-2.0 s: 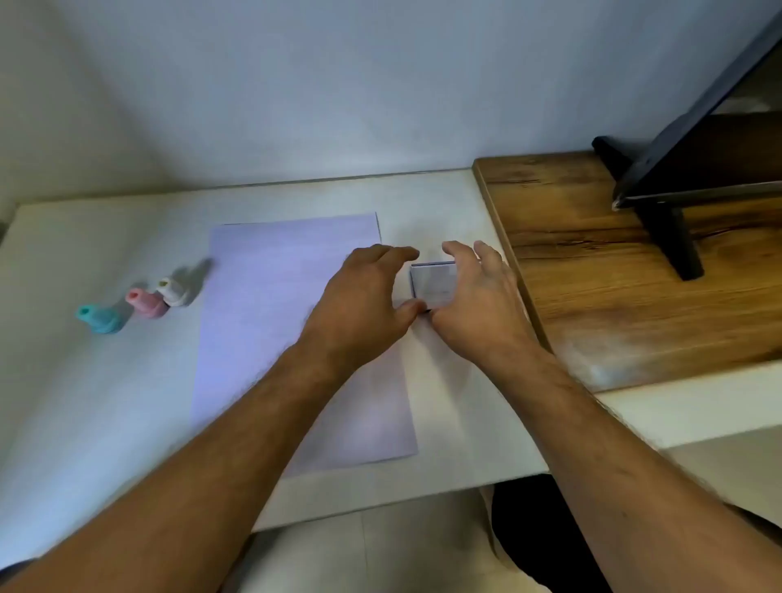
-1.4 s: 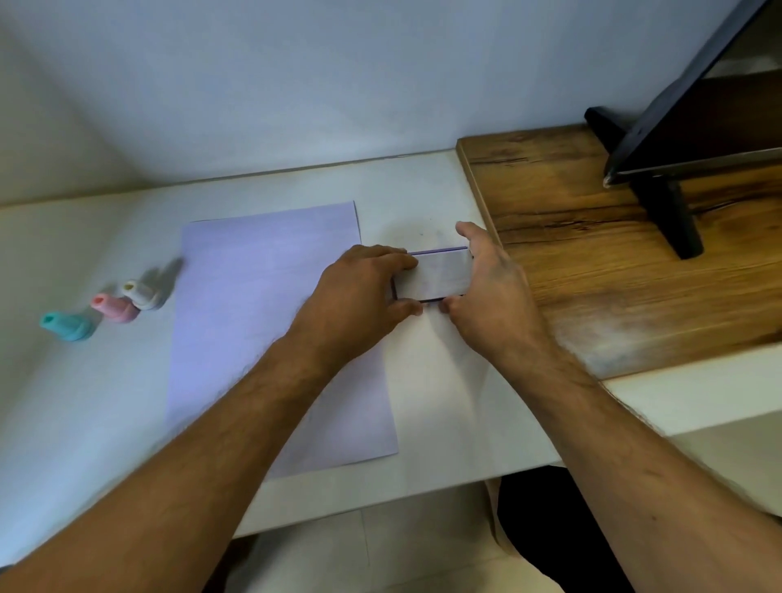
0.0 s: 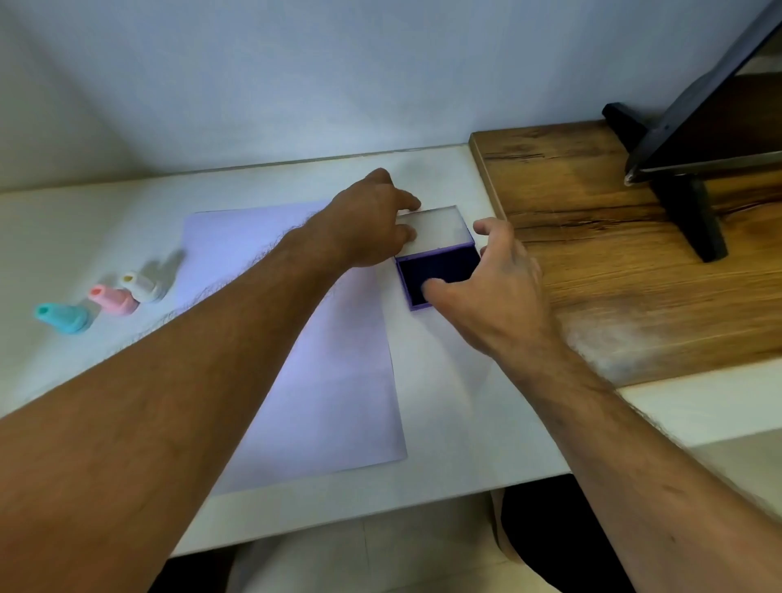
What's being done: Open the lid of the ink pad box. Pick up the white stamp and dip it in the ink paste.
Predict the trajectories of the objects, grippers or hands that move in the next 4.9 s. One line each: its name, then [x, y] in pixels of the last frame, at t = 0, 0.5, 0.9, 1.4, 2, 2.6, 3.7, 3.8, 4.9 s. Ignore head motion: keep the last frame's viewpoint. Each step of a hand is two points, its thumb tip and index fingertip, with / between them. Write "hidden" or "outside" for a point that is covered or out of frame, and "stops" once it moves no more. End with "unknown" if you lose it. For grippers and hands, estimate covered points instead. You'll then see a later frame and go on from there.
purple ink pad box with hinged lid: [437, 257] [434, 255] [419, 254] stops
white stamp: [141, 285] [141, 285] [141, 285] [141, 285] [141, 285] [191, 270] [207, 268] [208, 269] [183, 294]
white stamp cap: [150, 291] [150, 291] [150, 291] hidden hidden [172, 272] [188, 265] [168, 267] [109, 353]
left hand: [414, 224]/[418, 196] [419, 226]/[425, 197] [361, 195]/[374, 162] [68, 281]/[101, 227] [31, 290]/[35, 211] [150, 312]/[141, 247] [189, 282]/[180, 241] [175, 285]/[164, 245] [105, 358]/[126, 336]
right hand: [425, 291]/[478, 222] [401, 301]/[464, 224] [379, 283]/[453, 209] [212, 318]/[232, 258] [103, 278]/[128, 242] [178, 269]/[191, 277] [215, 266]/[207, 265] [208, 274]/[206, 260] [186, 308]/[176, 289]

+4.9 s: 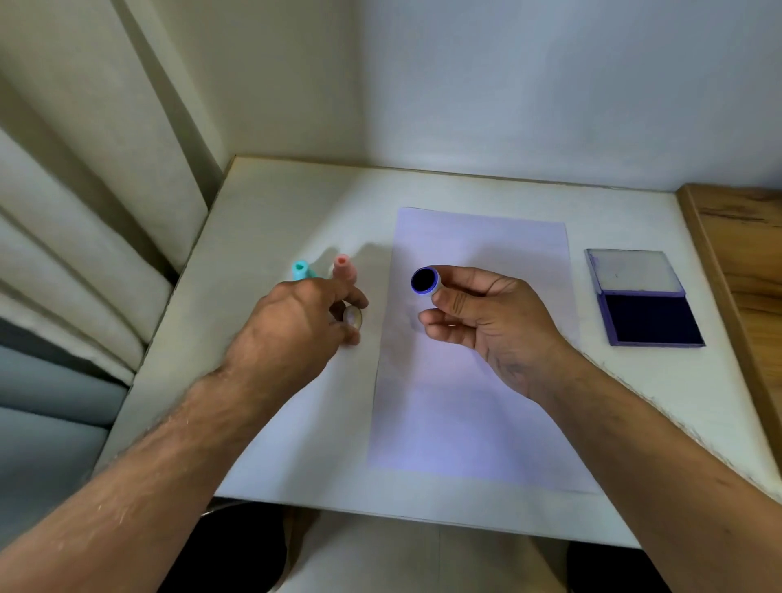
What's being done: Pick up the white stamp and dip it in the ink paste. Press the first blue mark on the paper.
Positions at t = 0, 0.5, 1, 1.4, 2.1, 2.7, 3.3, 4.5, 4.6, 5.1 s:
white stamp: [426, 282] [435, 279] [530, 287] [630, 290] [636, 310] [629, 277] [476, 196] [411, 225] stops
white stamp cap: [352, 318] [360, 323] [366, 321] [372, 319] [372, 319] hidden hidden hidden hidden hidden
left hand: [347, 321]/[368, 306] [365, 322]/[363, 304] [473, 312]/[473, 286] [518, 316]/[518, 291] [486, 307]/[475, 248] [484, 304]/[445, 246] [457, 285]/[432, 256] [420, 290]/[415, 268] [416, 288]/[415, 270] [416, 297]/[410, 282]
right hand: [435, 296]/[427, 276] [439, 295]/[432, 274] [535, 284]/[543, 270] [626, 281]/[637, 261] [638, 300]/[642, 285] [626, 270]/[633, 256] [474, 197]/[458, 191] [405, 227]/[408, 209] [405, 224]/[409, 212] [400, 233]/[411, 216]

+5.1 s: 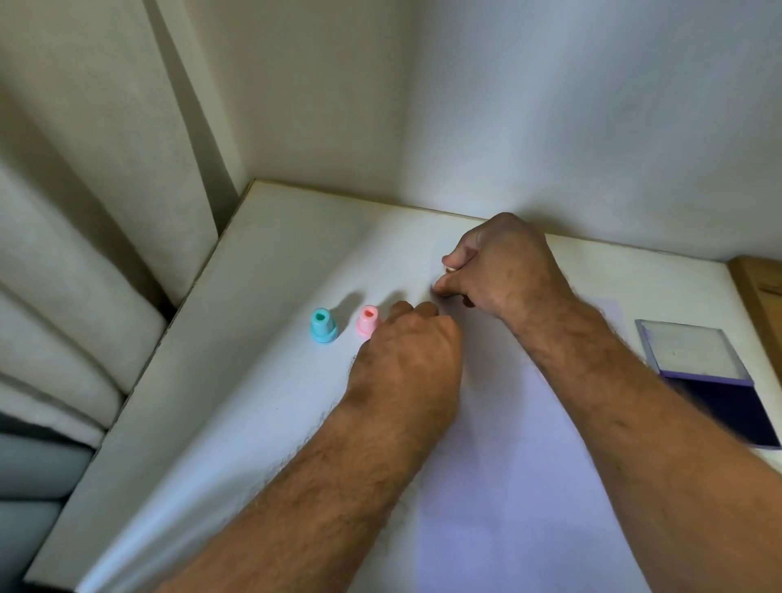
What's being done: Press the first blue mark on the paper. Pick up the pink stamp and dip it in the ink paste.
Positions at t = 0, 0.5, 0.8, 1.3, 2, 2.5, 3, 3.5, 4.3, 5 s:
white stamp: [446, 276] [448, 275] [525, 282] [499, 334] [459, 346] [496, 319] [483, 319] [500, 311] [496, 318] [429, 366]
white stamp cap: hidden hidden hidden hidden hidden hidden [468, 294] [476, 295] [476, 311] [416, 369]
left hand: [448, 362]/[442, 342] [446, 362]/[443, 327] [452, 370]/[440, 324] [406, 374]/[412, 339] [378, 367]/[389, 366] [458, 325]/[451, 313] [468, 285]/[464, 285] [476, 295]/[488, 286] [473, 322]/[473, 299] [403, 271]/[402, 246]
right hand: [432, 283]/[446, 266] [436, 282]/[450, 262] [530, 289]/[540, 271] [504, 350]/[502, 333] [463, 366]/[458, 337] [493, 337]/[491, 317] [486, 332]/[485, 304] [491, 322]/[505, 298] [494, 335]/[508, 301] [424, 360]/[421, 324]

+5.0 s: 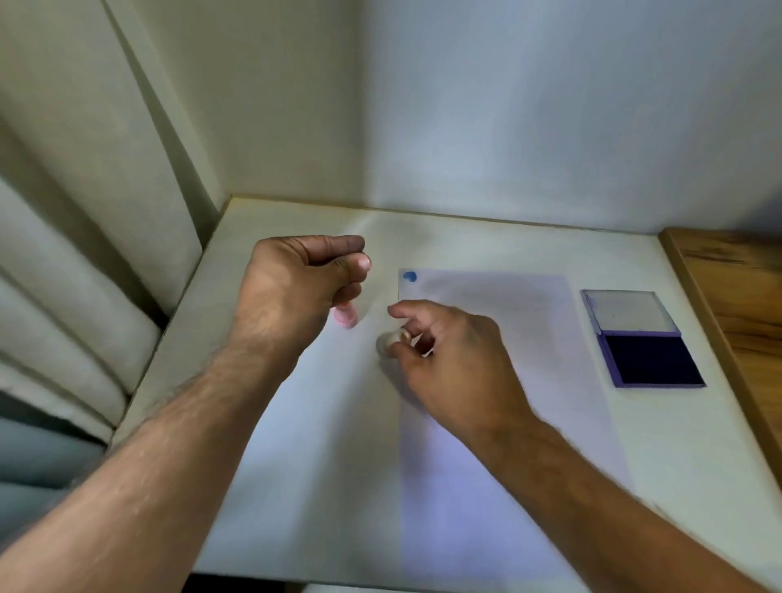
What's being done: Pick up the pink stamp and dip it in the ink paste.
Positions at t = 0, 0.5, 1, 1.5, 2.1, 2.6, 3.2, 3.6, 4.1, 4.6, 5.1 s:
white stamp: [396, 341] [376, 310] stops
white stamp cap: [386, 346] [383, 337] [380, 329] [377, 321] stops
pink stamp: [345, 314] [345, 314] [345, 314] [413, 261] [468, 307] [463, 299] [455, 304] [445, 310] [453, 320] [535, 330] [662, 349]
pink stamp cap: [347, 322] [347, 322] [370, 296] [403, 261] [453, 303] [447, 295] [386, 326] [360, 364] [358, 357] stops
left hand: [364, 261]/[363, 240] [346, 234]/[341, 218] [331, 216]/[337, 211] [381, 210]/[404, 217] [456, 323]/[465, 288] [448, 309]/[454, 275] [402, 345]/[395, 322] [360, 370]/[383, 342] [370, 378]/[369, 332] [489, 347]/[481, 307] [549, 352]/[529, 311]
right hand: [390, 336]/[386, 307] [375, 307]/[374, 279] [341, 298]/[345, 287] [421, 249]/[414, 267] [472, 302]/[452, 316] [473, 299]/[449, 302] [461, 317]/[459, 306] [450, 323]/[447, 308] [454, 337]/[451, 317] [542, 327]/[534, 311] [661, 333]/[663, 323]

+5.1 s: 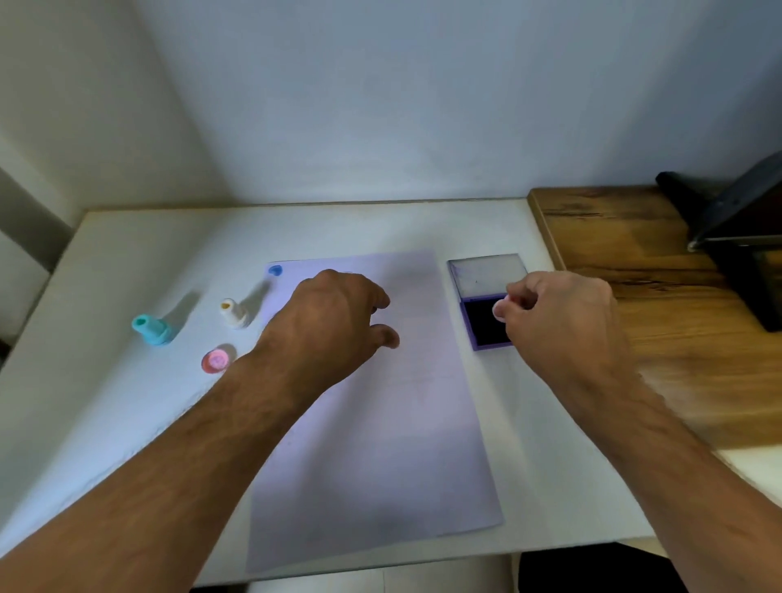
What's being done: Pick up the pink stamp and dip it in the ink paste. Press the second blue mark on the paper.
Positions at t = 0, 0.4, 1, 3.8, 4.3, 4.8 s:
pink stamp: [502, 309] [507, 314] [507, 314] hidden hidden [293, 257]
left hand: [400, 328]/[387, 290] [402, 331]/[390, 294] [369, 313]/[358, 272] [281, 332]/[283, 342] [285, 333]/[293, 335] [276, 329]/[281, 334]
right hand: [500, 294]/[507, 284] [506, 303]/[524, 328] [510, 303]/[509, 306] unknown

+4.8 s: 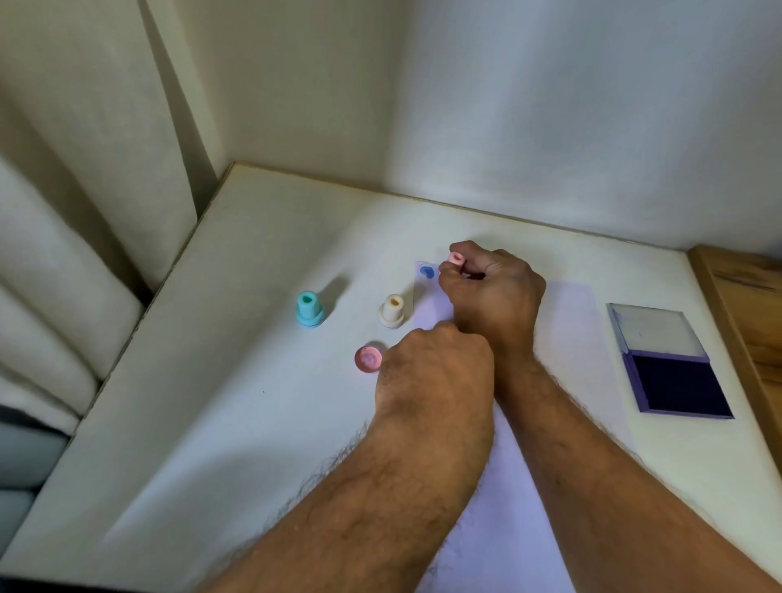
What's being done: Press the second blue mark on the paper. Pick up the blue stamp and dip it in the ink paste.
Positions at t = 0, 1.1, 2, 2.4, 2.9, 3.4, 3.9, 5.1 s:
pink stamp: [455, 262] [535, 309] [452, 368] [462, 351] [484, 324] [478, 314] [491, 316] [449, 330]
pink stamp cap: [369, 358] [369, 358] [377, 359] [395, 349] [426, 285] [445, 283] [474, 302] [433, 335]
left hand: [464, 343]/[470, 350] [469, 404]/[458, 350] [383, 376]/[363, 329] [404, 343]/[394, 337] [451, 294]/[435, 282] [442, 276]/[462, 282] [469, 303]/[482, 299] [381, 239]/[384, 227]
right hand: [454, 258]/[449, 251] [536, 309]/[548, 302] [456, 378]/[455, 363] [465, 362]/[464, 336] [483, 335]/[481, 319] [475, 341]/[488, 310] [481, 331]/[498, 305] [464, 328]/[465, 294]

